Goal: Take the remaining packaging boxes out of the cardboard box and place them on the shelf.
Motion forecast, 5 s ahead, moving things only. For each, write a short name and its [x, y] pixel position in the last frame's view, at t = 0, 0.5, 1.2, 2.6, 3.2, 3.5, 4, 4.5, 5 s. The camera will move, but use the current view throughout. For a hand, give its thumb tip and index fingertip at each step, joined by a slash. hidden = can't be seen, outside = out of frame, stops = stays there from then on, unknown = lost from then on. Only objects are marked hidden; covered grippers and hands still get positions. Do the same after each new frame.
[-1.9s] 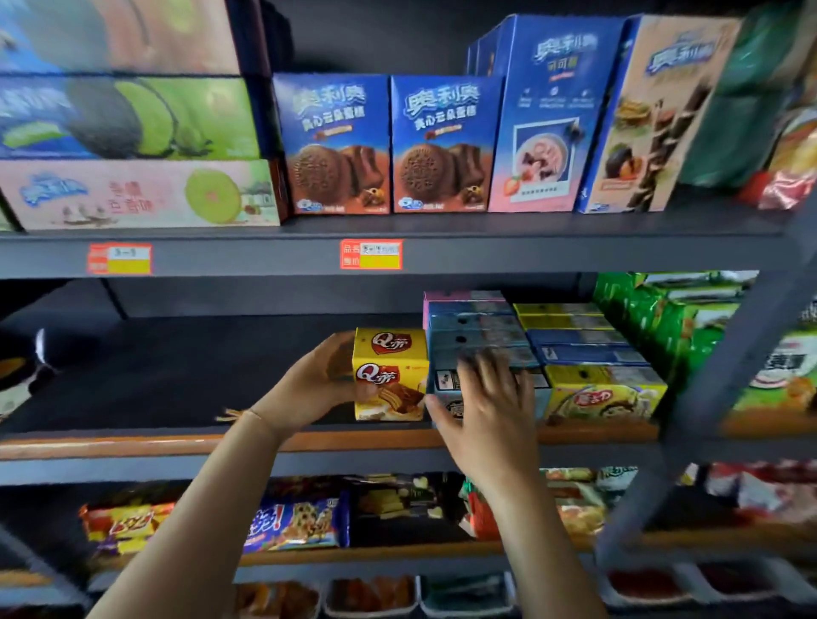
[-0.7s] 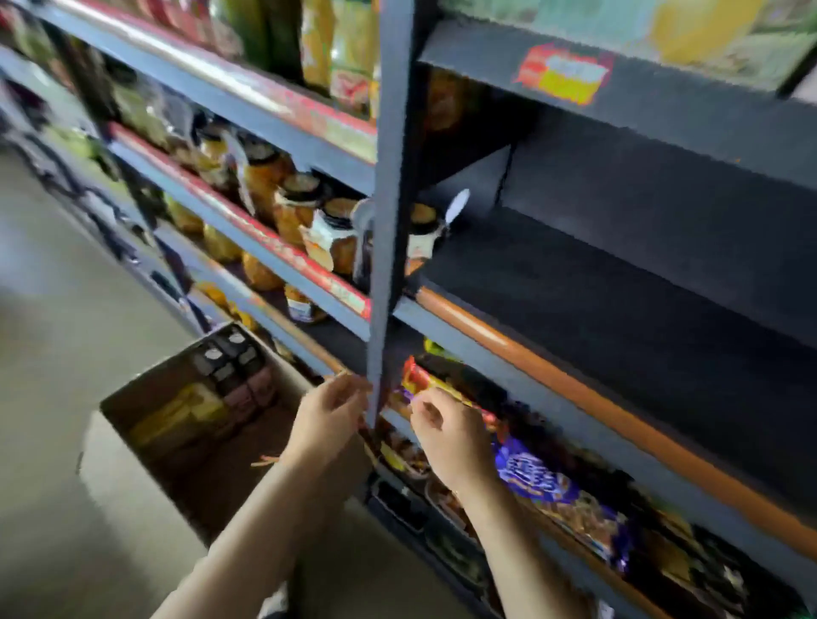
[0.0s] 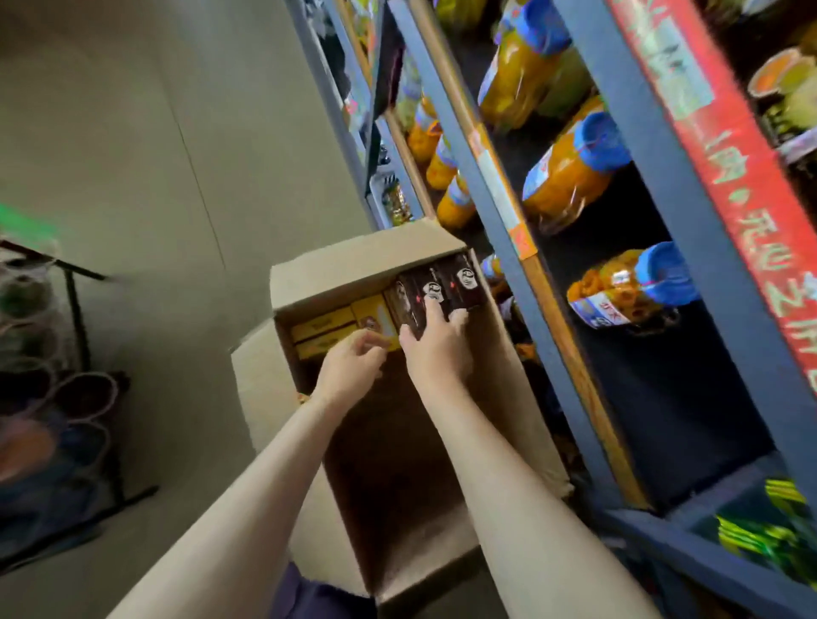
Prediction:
small brown Q cake box: [424, 294] [419, 305] outside outside outside outside stops
small brown Q cake box: [461, 279] [461, 279] [461, 279] [461, 279] [461, 279] [461, 279] [461, 279] [454, 279] [531, 416]
left hand: [379, 349]/[390, 346] [365, 356]/[374, 349] unknown

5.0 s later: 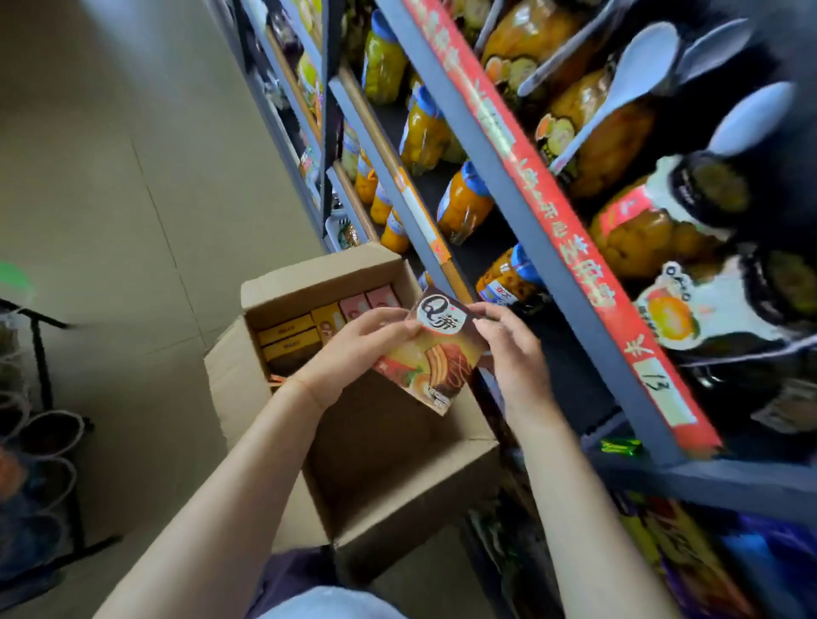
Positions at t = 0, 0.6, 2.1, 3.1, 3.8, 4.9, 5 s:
small brown Q cake box: [434, 350] outside outside outside stops
large yellow Q cake box: [329, 322] [329, 322] [329, 322] [329, 322] [329, 322] [449, 413] [526, 455]
left hand: [422, 325]/[415, 317] outside outside outside [272, 388]/[264, 346] [424, 432]/[412, 373] [509, 491]/[491, 431]
right hand: [477, 324]/[464, 312] outside outside outside [330, 370]/[338, 362] [533, 421]/[551, 391] [698, 492]/[669, 441]

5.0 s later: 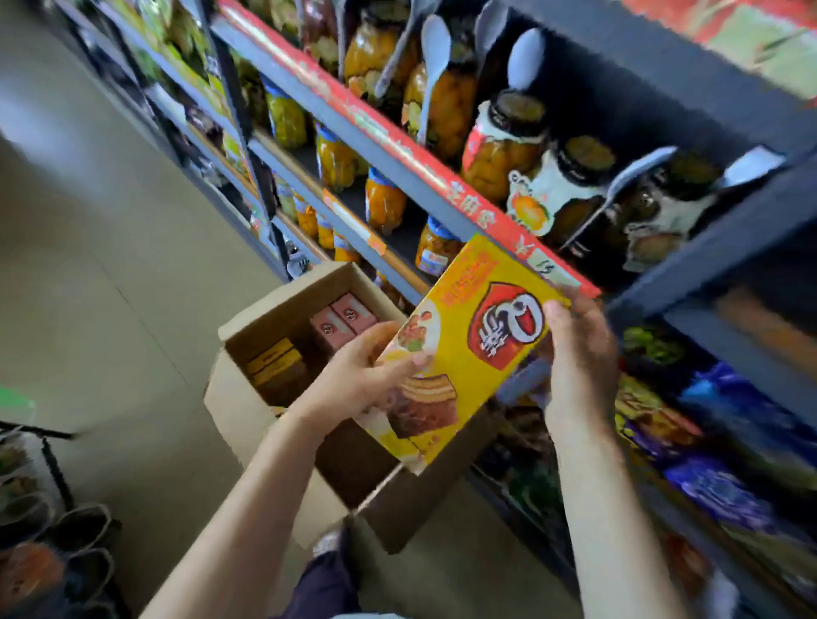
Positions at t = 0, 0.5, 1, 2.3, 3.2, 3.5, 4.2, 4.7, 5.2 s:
large yellow Q cake box: [462, 351] outside outside outside stops
pink Q cake box: [332, 328] [332, 328] [332, 328] [332, 328] [332, 328] [332, 328] [330, 331] [333, 338] [441, 358]
left hand: [433, 358]/[420, 333] outside outside outside [311, 382]/[292, 351] [315, 382]/[290, 352] [316, 380]/[292, 349] [319, 352]/[301, 341] [435, 322]/[430, 325]
right hand: [548, 302]/[545, 291] outside outside outside [339, 351]/[341, 326] [331, 356]/[340, 336] [331, 350]/[341, 336] [327, 344]/[345, 322] [486, 287]/[471, 285]

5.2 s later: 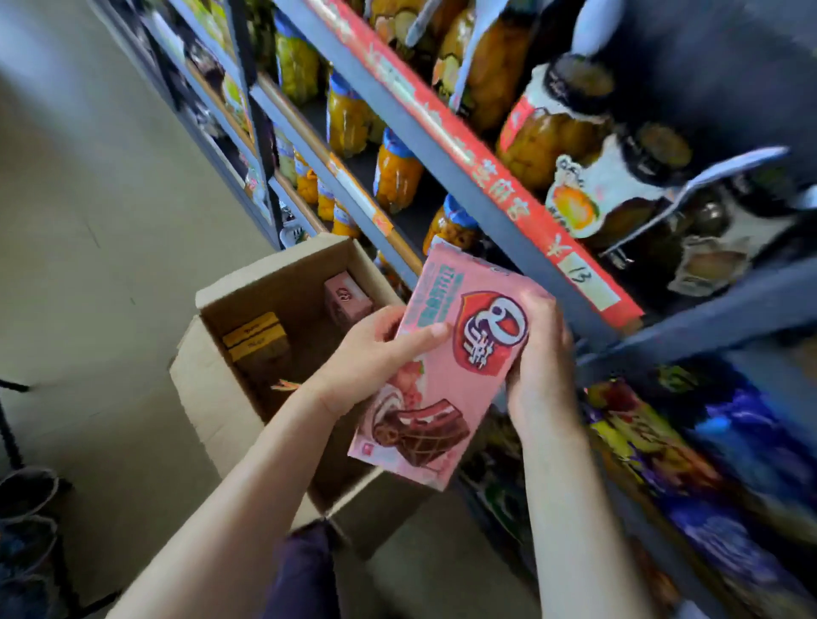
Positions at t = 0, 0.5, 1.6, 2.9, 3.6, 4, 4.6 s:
pink Q cake box: [447, 366] outside outside hidden hidden hidden hidden
pink Q cake box: [347, 300] [347, 300] [347, 300] [347, 300] [347, 300] [348, 295] [394, 341]
left hand: [448, 326]/[439, 326] outside outside outside [295, 312]/[291, 289] [298, 316]/[297, 279] [388, 342]/[363, 306]
right hand: [517, 291]/[493, 285] outside outside outside [349, 316]/[360, 300] [347, 312]/[365, 291] [399, 350]/[415, 315]

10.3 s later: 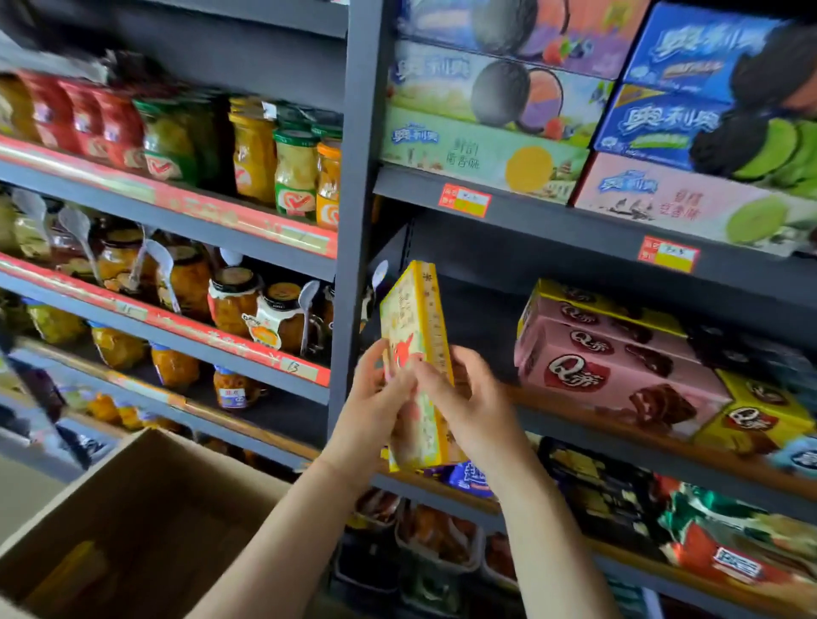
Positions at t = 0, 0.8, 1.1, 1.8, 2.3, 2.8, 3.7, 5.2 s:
flat yellow cartoon biscuit box: [417, 366] [431, 303] [431, 300] hidden hidden hidden [443, 285] [443, 285]
flat yellow cartoon biscuit box: [64, 577] [64, 577] [64, 577] [64, 577] [65, 574] [94, 561] [293, 373] [463, 327]
left hand: [413, 360]/[412, 343] [383, 379]/[392, 329] [388, 379]/[394, 328] [108, 560]/[90, 552] outside/[17, 618] outside [242, 362]/[267, 353] [445, 331]/[435, 268]
right hand: [418, 364]/[424, 352] [472, 302]/[458, 267] [459, 301]/[467, 257] [183, 480]/[184, 489] [93, 562]/[72, 544] [98, 560]/[103, 547] [281, 374]/[301, 359] [431, 284]/[457, 253]

